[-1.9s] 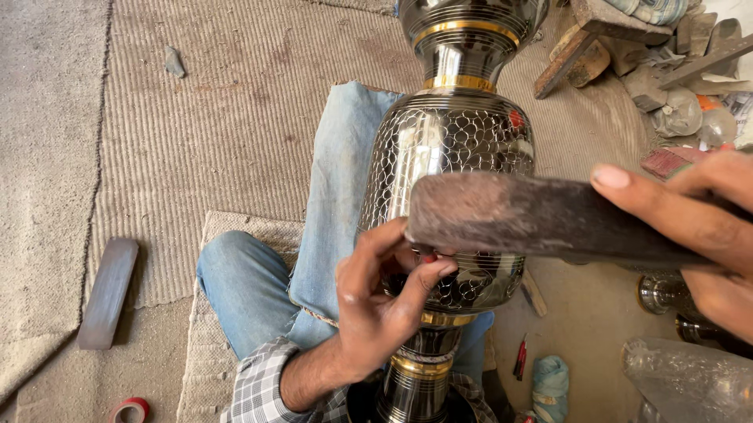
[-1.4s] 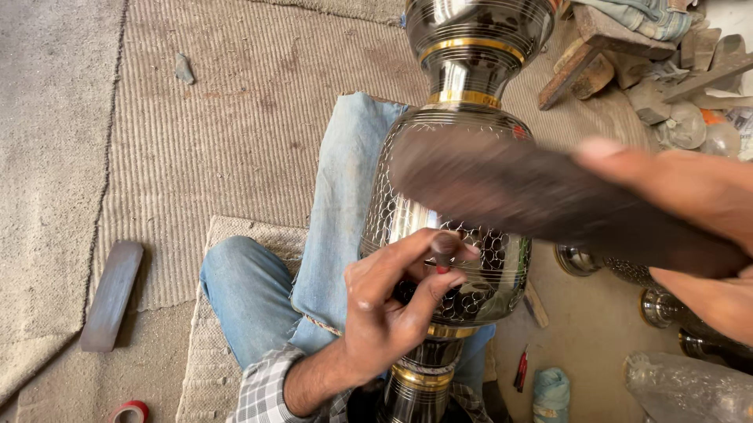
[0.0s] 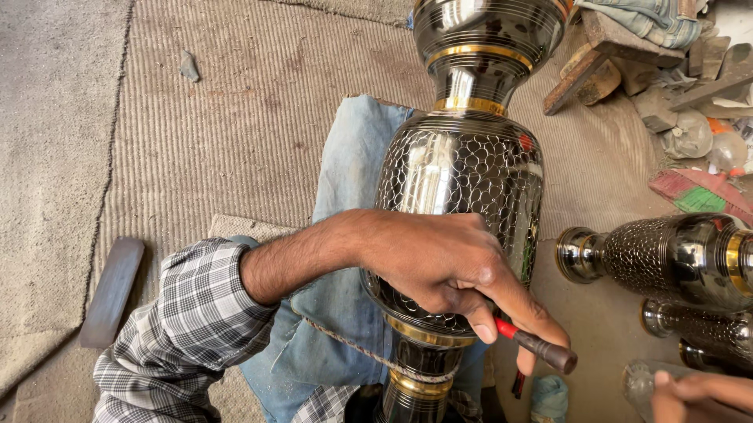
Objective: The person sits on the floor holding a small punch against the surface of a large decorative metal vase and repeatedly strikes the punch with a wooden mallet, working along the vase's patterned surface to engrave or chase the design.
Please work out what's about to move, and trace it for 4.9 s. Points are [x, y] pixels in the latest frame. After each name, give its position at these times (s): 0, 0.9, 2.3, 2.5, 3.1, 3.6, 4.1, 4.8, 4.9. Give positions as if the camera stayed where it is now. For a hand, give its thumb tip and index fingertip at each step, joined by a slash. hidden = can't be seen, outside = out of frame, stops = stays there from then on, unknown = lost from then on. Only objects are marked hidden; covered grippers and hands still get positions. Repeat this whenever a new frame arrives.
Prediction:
small metal punch with red band: [532, 342] [479, 277] [482, 262] [500, 268] [533, 335] [549, 309] [541, 337] [413, 241] [414, 246]
dark flat wooden mallet: hidden [623, 274] [601, 228] [669, 227] [657, 385] [672, 361] [647, 307] [596, 198] [643, 110]
left hand: [471, 322]/[562, 338] [471, 286]/[485, 246] [478, 288]/[486, 232] [488, 294]/[507, 244] [463, 312]/[553, 307] [492, 323]/[574, 309] [493, 339]/[569, 331] [442, 270]/[408, 218] [443, 270]/[408, 222]
right hand: [661, 374]/[676, 362] [657, 307]/[666, 257] [653, 252]/[613, 186] [659, 278]/[657, 226] [657, 369]/[686, 373] [654, 378]/[658, 371] [645, 373]/[656, 363] [661, 250]/[659, 185] [640, 217]/[643, 135]

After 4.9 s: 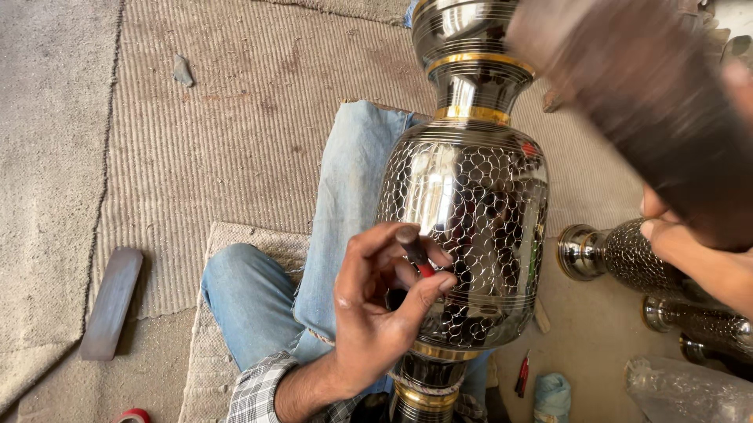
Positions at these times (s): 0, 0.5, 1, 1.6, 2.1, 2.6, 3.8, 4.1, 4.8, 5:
small metal punch with red band: [416, 254] [457, 255] [482, 259] [476, 274] [439, 255] hidden [420, 277] hidden hidden hidden
dark flat wooden mallet: [647, 112] [738, 36] [639, 239] [619, 267] [589, 183] [621, 269] [608, 248] [543, 267] [537, 288] [585, 280]
left hand: [446, 278]/[410, 230] [465, 286]/[466, 226] [472, 294]/[495, 228] [468, 296]/[490, 244] [449, 284]/[442, 230] outside [430, 290]/[420, 268] [429, 288]/[423, 282] [424, 288]/[390, 255] [449, 292]/[432, 263]
right hand: [644, 219]/[647, 137] [656, 221]/[631, 151] [685, 271]/[682, 215] [688, 295]/[679, 238] [650, 254]/[614, 167] [621, 310]/[670, 243] [649, 312]/[630, 249] [663, 310]/[599, 252] [680, 315]/[579, 277] [671, 322]/[610, 282]

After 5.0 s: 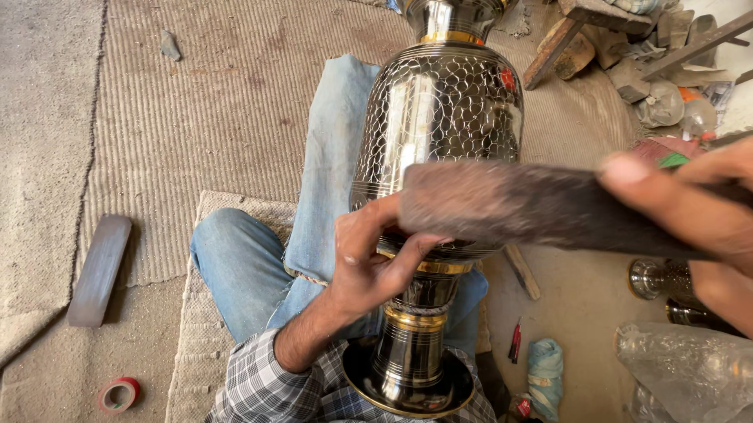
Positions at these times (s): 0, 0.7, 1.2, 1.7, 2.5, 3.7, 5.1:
small metal punch with red band: hidden [507, 284] [516, 299] [509, 314] [455, 160] [514, 221] [521, 241]
dark flat wooden mallet: [565, 209] [684, 344] [646, 371] [605, 374] [619, 331] [603, 334] [607, 277]
left hand: [437, 234]/[418, 202] [472, 265]/[526, 271] [490, 294]/[564, 308] [475, 309]/[554, 334] [453, 188]/[482, 147] [487, 242]/[545, 207] [488, 257]/[550, 223]
right hand: [647, 244]/[586, 199] [628, 321]/[644, 296] [590, 331]/[613, 344] [562, 337]/[578, 343] [527, 320]/[633, 302] [572, 314]/[581, 310] [566, 306]/[608, 269]

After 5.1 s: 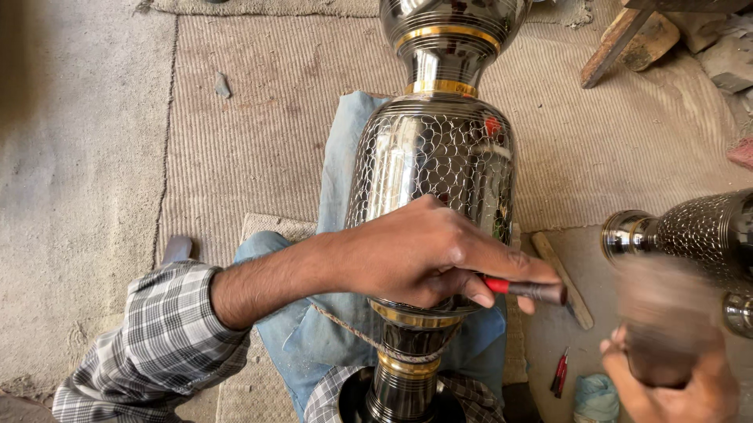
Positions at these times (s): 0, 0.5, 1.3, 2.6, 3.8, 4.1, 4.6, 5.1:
small metal punch with red band: [525, 289] [523, 320] [521, 265] [419, 233] [508, 264] [518, 287] [518, 319] [496, 254]
dark flat wooden mallet: [665, 320] [681, 405] [681, 303] [559, 186] [751, 297] [720, 314] [711, 422] [699, 353]
left hand: [490, 301]/[556, 272] [470, 314]/[560, 314] [484, 276]/[546, 241] [439, 251]/[409, 207] [472, 274]/[518, 243] [484, 281]/[537, 270] [484, 321]/[552, 307] [487, 273]/[530, 247]
right hand: [611, 346]/[665, 310] [603, 364]/[630, 374] [625, 336]/[737, 310] [671, 233]/[607, 158] [671, 320]/[692, 309] [640, 335]/[677, 319] [624, 361]/[640, 374] [612, 350]/[670, 332]

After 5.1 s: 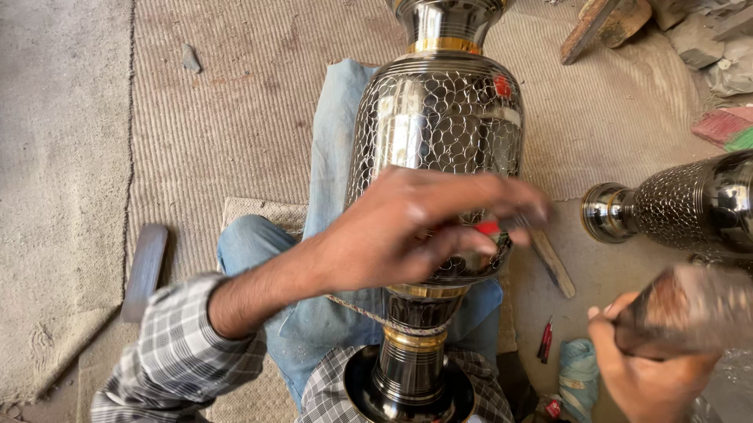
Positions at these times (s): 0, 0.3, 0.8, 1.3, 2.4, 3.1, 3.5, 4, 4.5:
small metal punch with red band: [506, 223] [497, 212] [471, 208] [408, 227] [490, 234] [524, 298] [508, 328] [531, 261] [517, 305]
dark flat wooden mallet: [682, 313] [719, 241] [646, 169] [539, 163] [718, 171] [655, 336] [619, 388] [600, 371] [638, 407]
left hand: [496, 244]/[542, 213] [464, 234]/[504, 182] [460, 235]/[475, 180] [433, 235]/[395, 210] [473, 253]/[497, 208] [477, 288]/[549, 284] [484, 318]/[539, 336] [507, 287]/[569, 251] [484, 303]/[553, 314]
right hand: [602, 315]/[656, 294] [646, 283]/[666, 277] [680, 233]/[683, 182] [661, 186]/[623, 147] [668, 249]/[682, 207] [614, 328]/[644, 318] [559, 338]/[586, 324] [482, 325]/[561, 296] [589, 367]/[603, 368]

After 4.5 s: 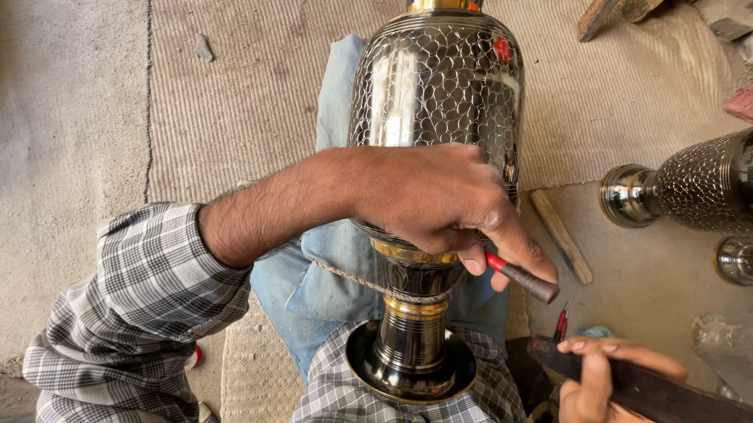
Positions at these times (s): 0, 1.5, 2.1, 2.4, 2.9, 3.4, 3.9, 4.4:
small metal punch with red band: [520, 276] [406, 185] [442, 195] [477, 215] [504, 249] [502, 289] [517, 274] [518, 252]
dark flat wooden mallet: [653, 388] [569, 168] [599, 162] [614, 224] [646, 285] [613, 361] [654, 372] [635, 300]
left hand: [486, 275]/[557, 285] [430, 206]/[397, 165] [442, 218]/[441, 172] [456, 231]/[485, 187] [453, 231]/[512, 239] [465, 279]/[533, 285] [487, 280]/[556, 275] [462, 242]/[543, 232]
right hand: [601, 348]/[616, 349] [635, 223]/[637, 159] [674, 207]/[648, 181] [676, 271]/[681, 259] [640, 304]/[660, 299] [567, 312]/[582, 321] [582, 322]/[644, 320] [593, 298]/[654, 291]

